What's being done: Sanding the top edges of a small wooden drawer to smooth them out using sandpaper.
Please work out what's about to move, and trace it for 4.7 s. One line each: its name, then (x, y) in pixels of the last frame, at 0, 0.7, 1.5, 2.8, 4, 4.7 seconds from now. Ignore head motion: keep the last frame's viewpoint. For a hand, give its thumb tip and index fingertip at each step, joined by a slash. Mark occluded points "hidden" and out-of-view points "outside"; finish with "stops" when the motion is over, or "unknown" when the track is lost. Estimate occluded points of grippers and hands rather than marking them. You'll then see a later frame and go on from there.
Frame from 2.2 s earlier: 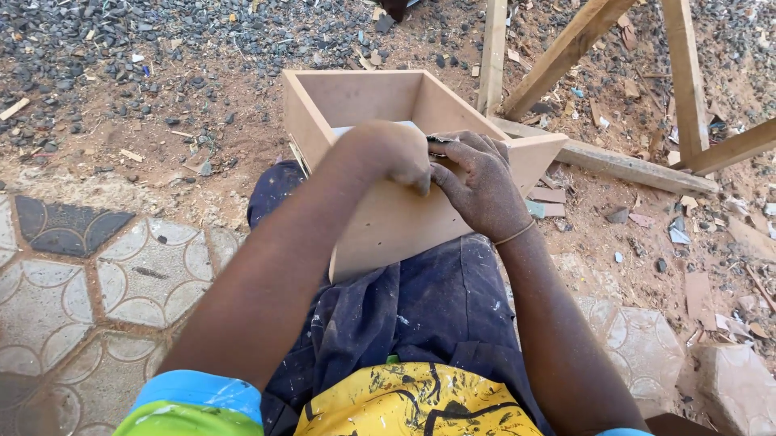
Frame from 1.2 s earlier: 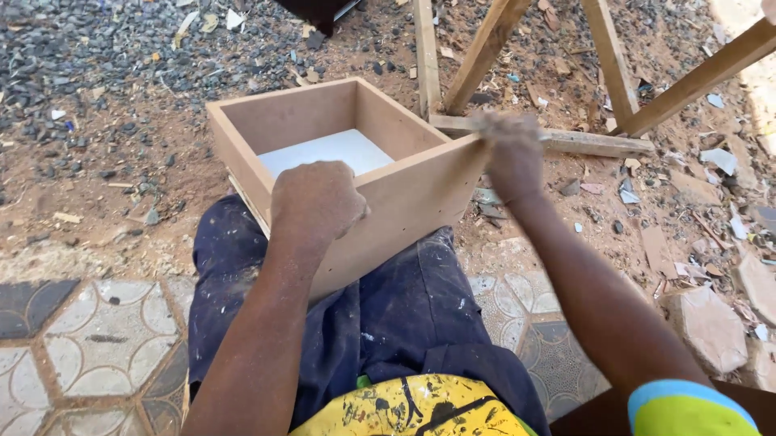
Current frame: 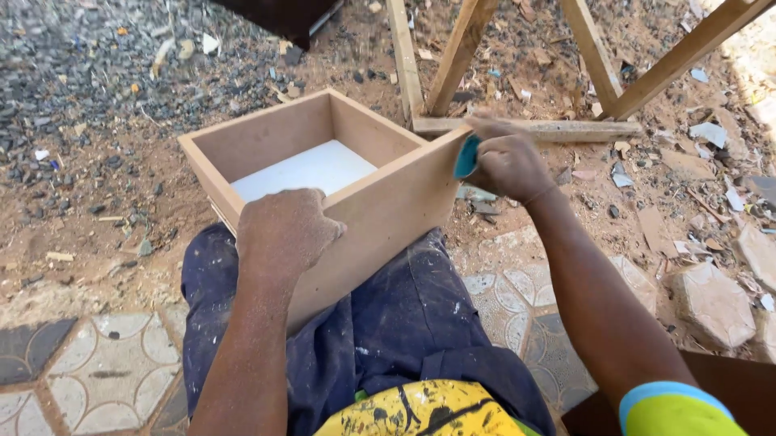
folded sandpaper with teal backing: (470, 160) (472, 168) (444, 162) (450, 112) (429, 133) (397, 162)
left hand: (317, 225)/(314, 214) (322, 220)/(313, 213) (334, 197)/(321, 213) (353, 198)/(320, 216) (332, 211)/(314, 222) (336, 210)/(317, 222)
right hand: (462, 156)/(481, 174) (484, 179)/(481, 183) (448, 172)/(434, 164) (442, 163)/(438, 144) (428, 181)/(406, 150) (391, 204)/(380, 181)

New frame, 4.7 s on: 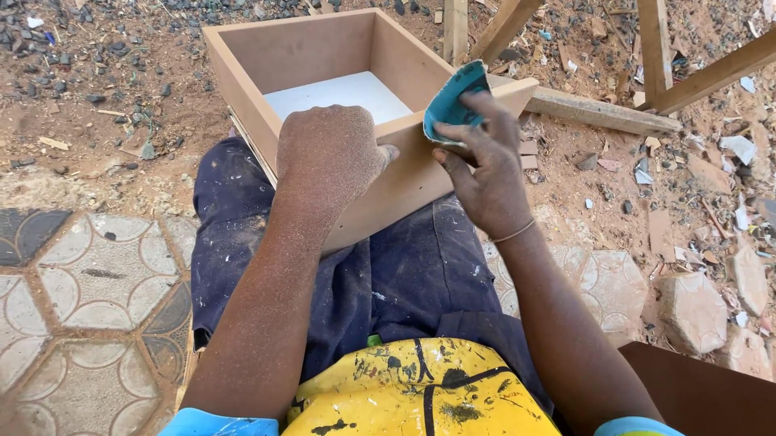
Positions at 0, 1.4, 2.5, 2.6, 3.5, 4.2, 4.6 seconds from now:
small wooden drawer with white bottom: (359, 119) (366, 115) (372, 124) (372, 125) (379, 118) (362, 115) (364, 122)
folded sandpaper with teal backing: (457, 103) (448, 120) (441, 120) (493, 103) (435, 115) (506, 71) (550, 67)
left hand: (380, 144)/(355, 154) (392, 147)/(356, 136) (395, 149)/(348, 137) (394, 147)/(351, 134) (394, 147)/(349, 143) (386, 151)/(345, 154) (384, 154)/(343, 151)
right hand: (439, 150)/(435, 121) (435, 142)/(423, 113) (444, 142)/(433, 139) (497, 123)/(477, 112) (432, 136)/(415, 144) (524, 88)/(496, 65) (561, 92)/(543, 68)

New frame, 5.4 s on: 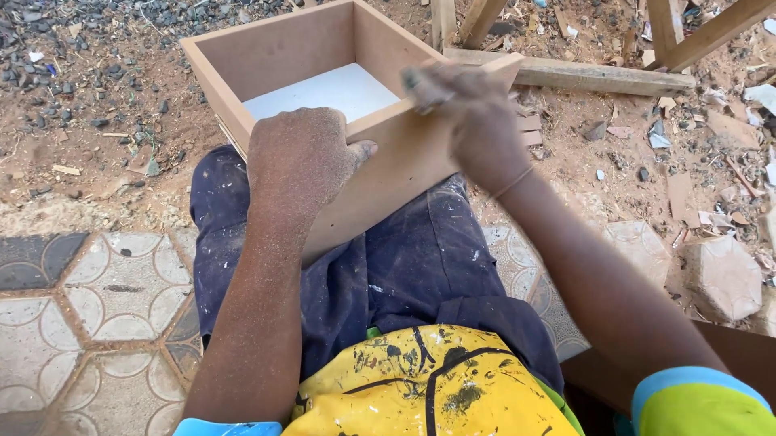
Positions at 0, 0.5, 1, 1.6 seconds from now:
folded sandpaper with teal backing: (427, 87) (447, 84) (461, 82) (412, 98)
right hand: (465, 101)/(407, 76) (477, 101)/(440, 96) (494, 99)/(448, 77) (436, 115)/(404, 98)

